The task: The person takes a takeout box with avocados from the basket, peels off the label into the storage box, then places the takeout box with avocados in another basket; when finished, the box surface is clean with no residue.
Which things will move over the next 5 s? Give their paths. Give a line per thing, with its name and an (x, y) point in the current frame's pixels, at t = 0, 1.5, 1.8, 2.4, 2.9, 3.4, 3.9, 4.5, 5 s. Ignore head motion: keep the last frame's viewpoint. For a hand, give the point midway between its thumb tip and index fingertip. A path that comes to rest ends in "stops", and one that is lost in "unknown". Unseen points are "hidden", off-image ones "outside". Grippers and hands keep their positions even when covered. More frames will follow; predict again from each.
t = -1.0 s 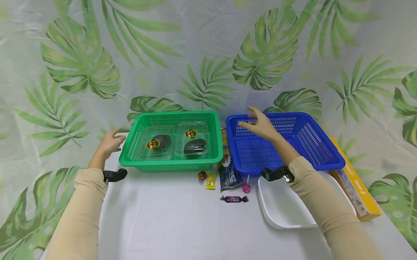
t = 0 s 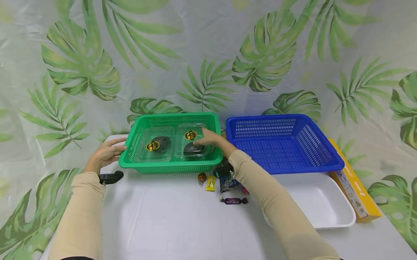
clear takeout box with avocado: (192, 143) (188, 127) (188, 131) (181, 152) (172, 178) (168, 200) stops
round yellow and black label: (191, 135) (187, 119) (186, 123) (179, 145) (170, 171) (166, 193) stops
left hand: (130, 142) (130, 143) (130, 143) (131, 143) (130, 143) (130, 143) (130, 143) (128, 146) (126, 165)
right hand: (200, 134) (204, 126) (206, 127) (202, 149) (194, 174) (190, 193) (190, 198) stops

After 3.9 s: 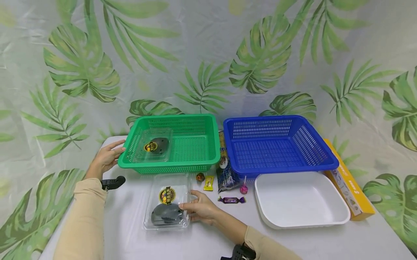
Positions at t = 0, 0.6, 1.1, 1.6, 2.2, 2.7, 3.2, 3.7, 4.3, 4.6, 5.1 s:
left hand: (129, 143) (127, 147) (125, 165) (153, 183) (159, 188) stops
right hand: (188, 197) (189, 197) (188, 197) (188, 196) (189, 187) (173, 188) (170, 192) (167, 193) (170, 191) (171, 191) (170, 200)

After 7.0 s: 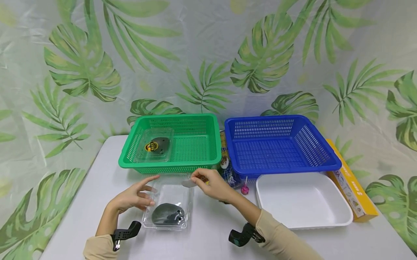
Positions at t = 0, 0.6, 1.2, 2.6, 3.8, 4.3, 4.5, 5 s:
round yellow and black label: (188, 183) (251, 183) (287, 186) (281, 201) stops
left hand: (160, 189) (160, 189) (160, 189) (160, 189) (129, 151) stops
right hand: (194, 180) (257, 180) (291, 184) (277, 188) (196, 200) (189, 202) (187, 202) (186, 199)

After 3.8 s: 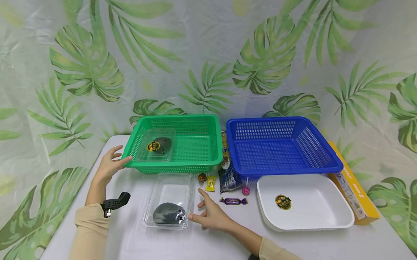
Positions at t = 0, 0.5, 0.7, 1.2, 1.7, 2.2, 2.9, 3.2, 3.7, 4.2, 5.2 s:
clear takeout box with avocado: (169, 202) (169, 202) (169, 202) (168, 202) (174, 203) (214, 164) (255, 132) (257, 135) (254, 144) (253, 149) (253, 150)
right hand: (197, 200) (190, 202) (188, 202) (187, 199) (194, 195) (235, 162) (274, 132) (275, 134) (269, 142) (270, 148) (217, 126)

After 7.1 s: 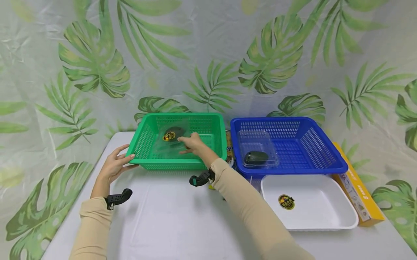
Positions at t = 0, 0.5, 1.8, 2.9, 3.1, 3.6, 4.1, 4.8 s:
clear takeout box with avocado: (173, 137) (181, 130) (188, 153) (180, 202) stops
round yellow and black label: (169, 136) (179, 128) (186, 155) (177, 208) stops
left hand: (136, 149) (136, 149) (136, 149) (136, 149) (136, 150) (135, 151) (151, 176) (172, 178)
right hand: (188, 136) (198, 129) (208, 166) (199, 212) (200, 213) (202, 214) stops

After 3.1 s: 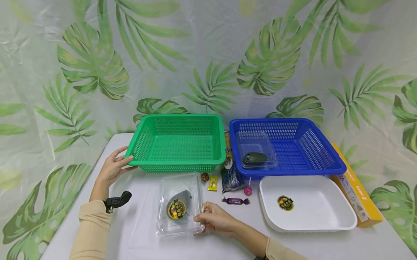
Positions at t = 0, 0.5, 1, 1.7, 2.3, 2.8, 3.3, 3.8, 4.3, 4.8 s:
left hand: (135, 151) (134, 153) (150, 177) (171, 180) stops
right hand: (199, 215) (201, 216) (201, 216) (202, 218) (179, 195) (174, 203) (176, 205) stops

